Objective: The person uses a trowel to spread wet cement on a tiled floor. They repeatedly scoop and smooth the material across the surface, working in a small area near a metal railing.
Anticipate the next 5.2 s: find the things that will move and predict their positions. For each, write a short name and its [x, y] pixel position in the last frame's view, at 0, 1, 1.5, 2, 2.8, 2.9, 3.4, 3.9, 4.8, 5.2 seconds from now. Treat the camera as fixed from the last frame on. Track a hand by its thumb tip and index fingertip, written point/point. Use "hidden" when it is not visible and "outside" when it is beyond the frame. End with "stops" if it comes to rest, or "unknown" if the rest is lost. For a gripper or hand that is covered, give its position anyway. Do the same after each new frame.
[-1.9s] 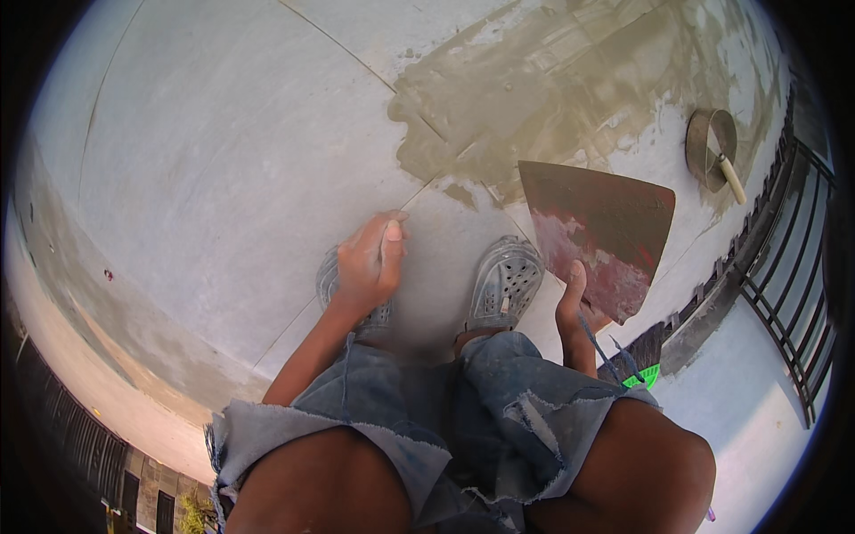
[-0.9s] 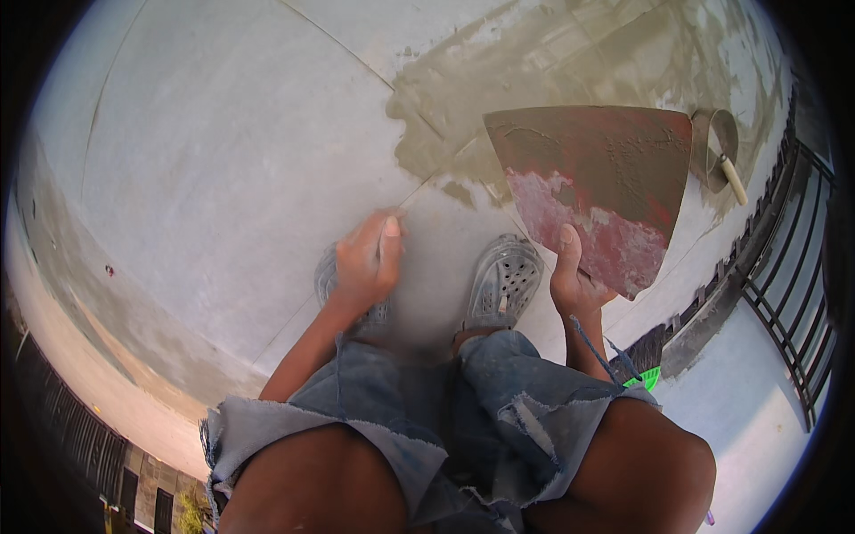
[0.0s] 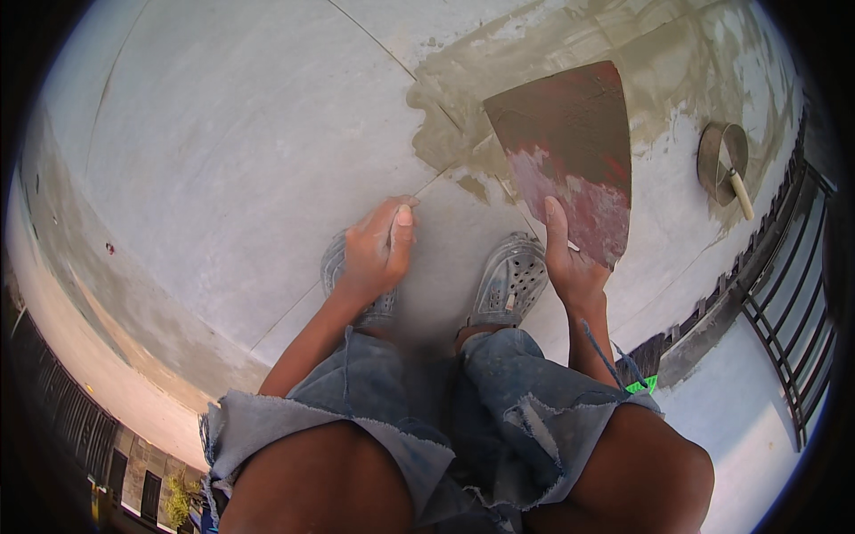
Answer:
red cement-coated flat scraper: [570, 160] [604, 197] [578, 177] [577, 178] [549, 135] [566, 158] [625, 235] [656, 157] [594, 220] [587, 181]
left hand: [407, 208]/[415, 205] [405, 209]/[414, 203] [401, 209]/[412, 206] [398, 209]/[407, 205] [391, 211]/[407, 205] [387, 212]/[403, 205] [388, 210]/[405, 205] [386, 207]/[400, 206] [384, 212]/[388, 200] [383, 214]/[389, 200]
right hand: [544, 206]/[555, 190] [634, 226]/[630, 212] [604, 197]/[598, 189] [602, 198]/[597, 191] [571, 137]/[560, 133] [592, 157]/[578, 147] [649, 249]/[645, 234] [662, 198]/[659, 180] [619, 228]/[610, 221] [614, 197]/[604, 190]

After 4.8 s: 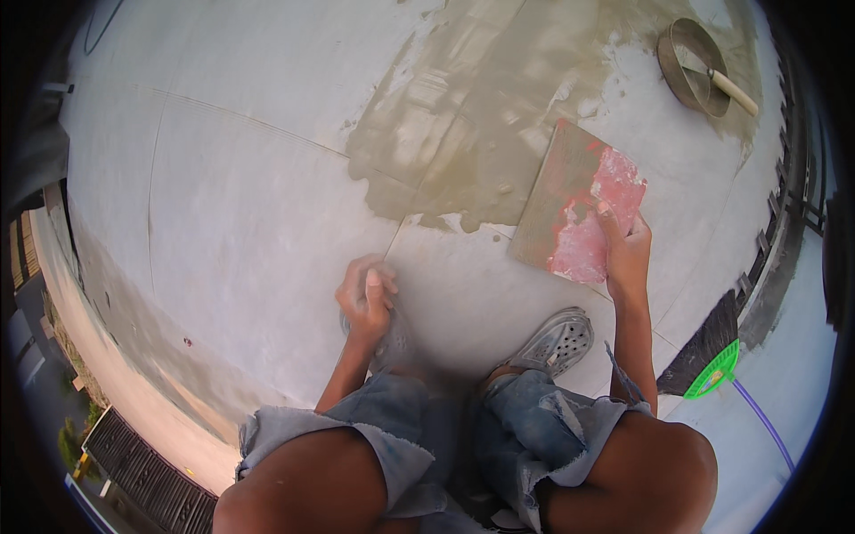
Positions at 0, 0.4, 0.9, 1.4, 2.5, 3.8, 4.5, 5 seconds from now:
red cement-coated flat scraper: [577, 203] [549, 169] [579, 172] [570, 176] [544, 135] [556, 225] [552, 213] [546, 224]
left hand: [371, 268]/[380, 257] [370, 270]/[380, 256] [374, 265]/[382, 256] [373, 263]/[380, 256] [370, 253]/[378, 248] [352, 266]/[342, 240] [350, 262]/[345, 237] [351, 261]/[351, 238]
right hand: [603, 200]/[598, 196] [580, 171]/[575, 168] [614, 180]/[610, 171] [598, 179]/[596, 169] [561, 119]/[544, 76] [559, 246]/[537, 236] [588, 255]/[572, 218] [581, 262]/[564, 230]

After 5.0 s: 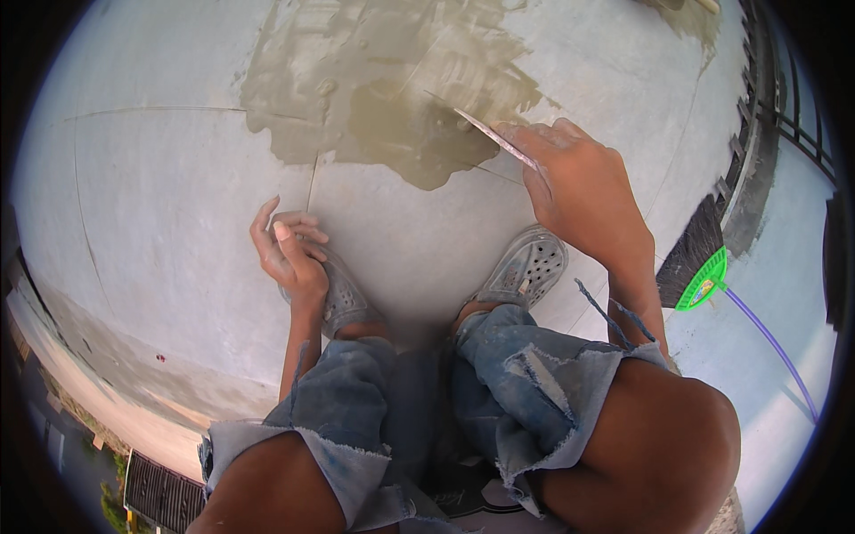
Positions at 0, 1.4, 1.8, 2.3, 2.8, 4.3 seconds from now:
red cement-coated flat scraper: [486, 131] [536, 102] [461, 147] [514, 125] [448, 158] [349, 67]
left hand: [274, 222]/[274, 198] [278, 222]/[281, 197] [276, 223]/[279, 197] [277, 221]/[281, 197] [284, 220]/[292, 201] [287, 220]/[299, 198]
right hand: [539, 170]/[511, 134] [556, 119]/[556, 90] [520, 174]/[488, 139] [545, 156]/[533, 115] [509, 181]/[480, 143] [409, 70]/[361, 54]

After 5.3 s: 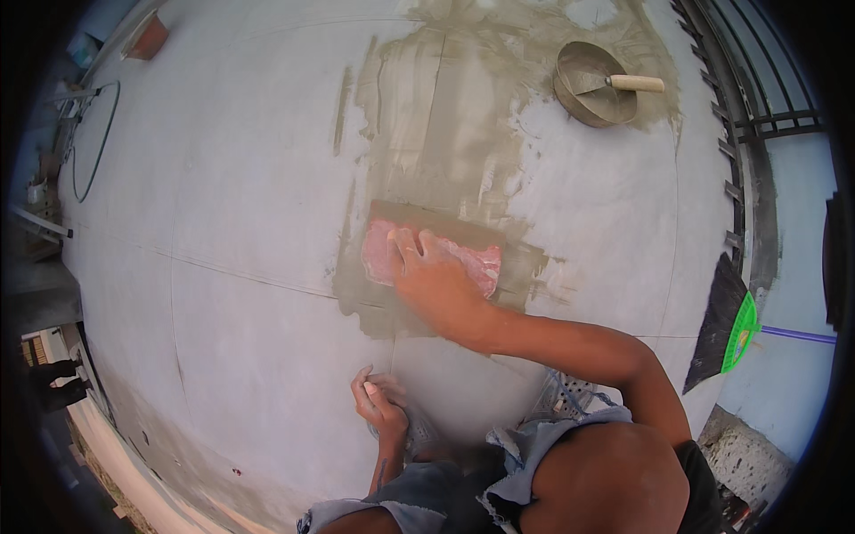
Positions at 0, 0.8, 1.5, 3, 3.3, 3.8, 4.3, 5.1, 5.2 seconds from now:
red cement-coated flat scraper: [434, 250] [416, 264] [539, 197] [462, 142] [431, 106] [436, 106] [441, 201] [514, 159] [514, 137]
left hand: [363, 382]/[368, 365] [294, 327]/[266, 322] [311, 314]/[282, 307] stops
right hand: [421, 281]/[403, 244] [398, 274]/[388, 251] [549, 183]/[541, 174] [487, 131]/[485, 126] [445, 145]/[438, 119] [416, 124]/[406, 93] [428, 223]/[410, 184] [524, 139]/[525, 119] [528, 115]/[535, 101]

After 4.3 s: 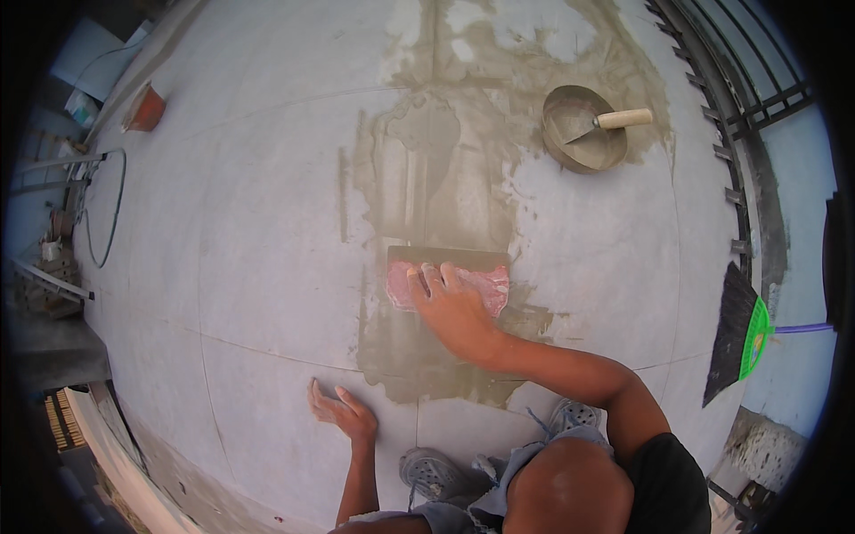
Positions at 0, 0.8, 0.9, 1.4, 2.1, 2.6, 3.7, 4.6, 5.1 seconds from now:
red cement-coated flat scraper: [448, 278] [514, 224] [513, 195] [488, 131] [393, 164] [463, 131] [569, 370] [511, 251] [514, 325]
left hand: [339, 389]/[314, 382] [338, 384]/[313, 381] [339, 385]/[313, 381] [341, 388]/[315, 383] [338, 391]/[313, 386] [341, 390]/[315, 384] [328, 397]/[306, 388] [408, 449]/[389, 435] [406, 445]/[388, 430]
right hand: [438, 299]/[417, 267] [521, 204]/[520, 181] [523, 172]/[529, 154] [490, 108]/[486, 101] [409, 135]/[417, 115] [481, 112]/[489, 93] [582, 395]/[584, 381] [513, 235]/[497, 197] [528, 304]/[515, 280]

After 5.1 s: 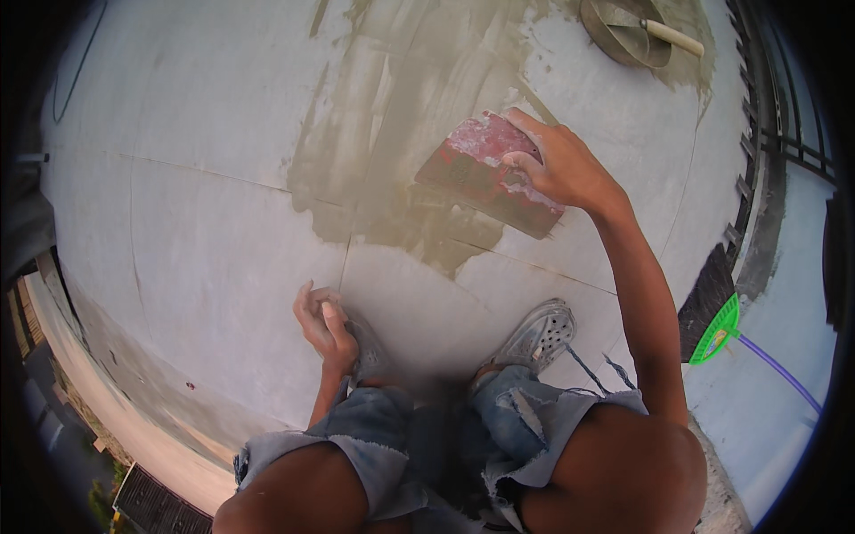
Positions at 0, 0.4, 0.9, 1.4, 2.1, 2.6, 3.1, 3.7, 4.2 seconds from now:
red cement-coated flat scraper: [493, 175] [500, 200] [431, 275] [481, 238] [519, 198] [506, 212] [516, 211] [426, 265] [377, 174]
right hand: [518, 155]/[508, 123] [524, 190]/[524, 156] [471, 285]/[452, 254] [500, 245]/[496, 212] [541, 198]/[538, 164] [533, 204]/[533, 172] [534, 204]/[537, 178] [456, 270]/[457, 239] [426, 174]/[397, 156]

